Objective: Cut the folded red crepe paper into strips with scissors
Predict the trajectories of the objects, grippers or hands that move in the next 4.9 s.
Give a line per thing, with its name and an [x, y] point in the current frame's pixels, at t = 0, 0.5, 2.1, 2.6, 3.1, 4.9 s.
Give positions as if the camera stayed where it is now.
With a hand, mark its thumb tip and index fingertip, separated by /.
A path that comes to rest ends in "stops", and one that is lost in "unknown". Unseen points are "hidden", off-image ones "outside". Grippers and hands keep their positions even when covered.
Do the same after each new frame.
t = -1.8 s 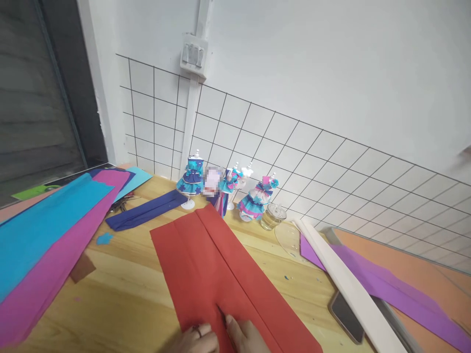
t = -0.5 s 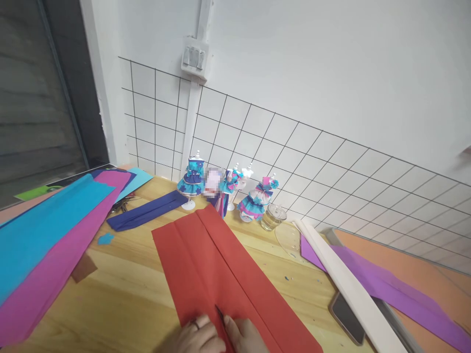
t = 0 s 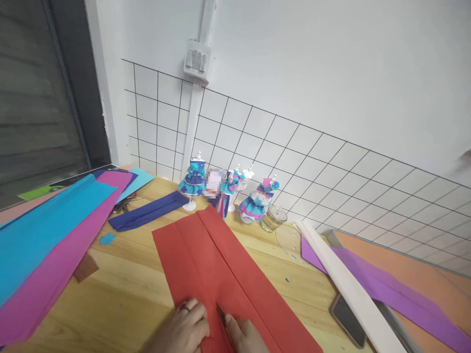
scissors: [225, 323] [221, 312] hidden [216, 304] stops
left hand: [193, 339]/[204, 342] [194, 339]/[204, 343] [181, 328]/[200, 326] stops
right hand: [223, 308]/[217, 340] [218, 300]/[215, 327] unknown

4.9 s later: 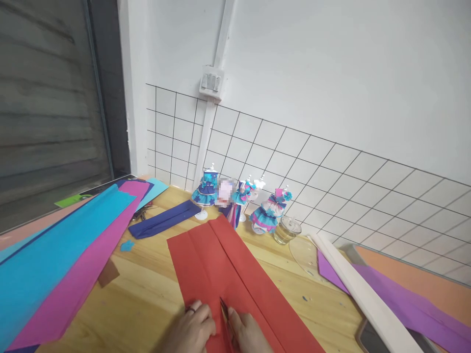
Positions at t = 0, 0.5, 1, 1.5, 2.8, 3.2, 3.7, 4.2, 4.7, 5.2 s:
red crepe paper sheet: [233, 285] [233, 285] [232, 284] [232, 283] [227, 280] [226, 278] stops
scissors: [227, 317] [224, 310] [224, 308] [224, 309] [220, 302] [220, 301] [220, 304] [218, 297] stops
left hand: [195, 341]/[212, 340] [193, 344]/[212, 338] [192, 346]/[212, 339] [194, 347]/[211, 340] [182, 314]/[204, 313] stops
right hand: [225, 300]/[223, 335] [223, 296]/[225, 329] [227, 298]/[224, 324] [226, 298]/[224, 323] [217, 289]/[219, 317] [215, 293]/[219, 314] [217, 291]/[220, 317] [221, 287]/[216, 310] stops

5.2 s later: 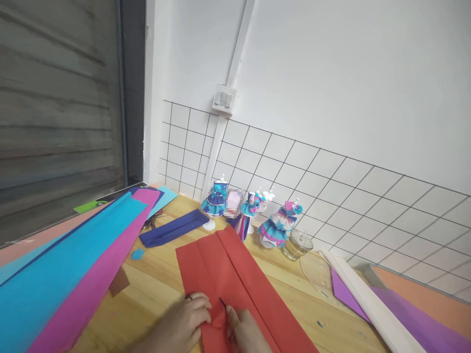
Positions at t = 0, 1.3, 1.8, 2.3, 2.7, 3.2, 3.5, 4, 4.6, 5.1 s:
red crepe paper sheet: [234, 292] [232, 289] [232, 289] [231, 286] [230, 286] [232, 285] [231, 285] [229, 283] stops
scissors: [227, 314] [224, 306] [224, 306] [221, 299] [220, 299] [220, 299] [220, 297] [217, 292] [218, 293] [214, 287]
left hand: [191, 329]/[212, 329] [194, 326]/[211, 331] [194, 327]/[211, 332] [200, 325]/[210, 330] [201, 325]/[210, 331] [181, 315]/[209, 290] [187, 310]/[206, 304] stops
right hand: [229, 304]/[226, 332] [222, 293]/[222, 319] [222, 295]/[221, 320] [223, 289]/[221, 314] [222, 288]/[220, 313] [218, 287]/[215, 309] [221, 288]/[220, 310] [220, 284]/[220, 300] [219, 283]/[217, 301] [215, 278]/[218, 297]

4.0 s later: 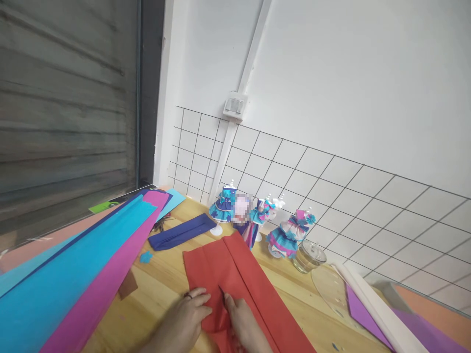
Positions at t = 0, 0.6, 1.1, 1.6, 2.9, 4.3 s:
scissors: [225, 302] [225, 303] [222, 296] [222, 292] [222, 293] [218, 287]
left hand: [194, 325]/[214, 318] [194, 324]/[214, 315] [196, 323]/[213, 318] [195, 323]/[213, 318] [195, 319]/[215, 313] [188, 301]/[205, 291]
right hand: [228, 293]/[228, 311] [227, 293]/[225, 312] [223, 287]/[226, 307] [223, 284]/[222, 307] [223, 285]/[222, 305] [220, 278]/[213, 299]

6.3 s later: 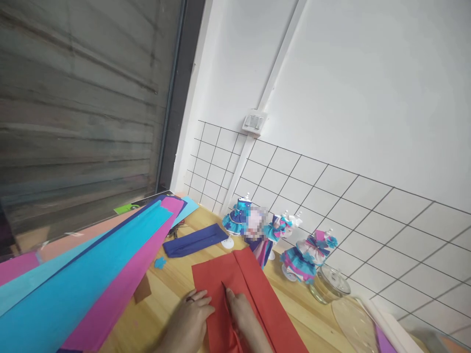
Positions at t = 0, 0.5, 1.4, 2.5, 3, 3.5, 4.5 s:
red crepe paper sheet: [238, 299] [238, 297] [237, 295] [237, 293] [236, 292] stops
scissors: [226, 296] [225, 294] hidden [223, 287] [221, 283] [220, 282] [217, 276]

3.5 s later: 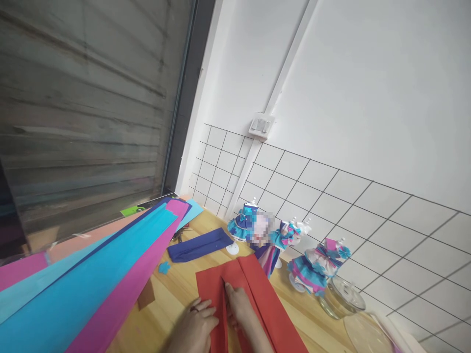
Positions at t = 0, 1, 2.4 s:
scissors: [225, 290] [222, 283] [219, 278]
right hand: [229, 281]/[225, 300] [226, 275]/[222, 295] [223, 269]/[218, 286]

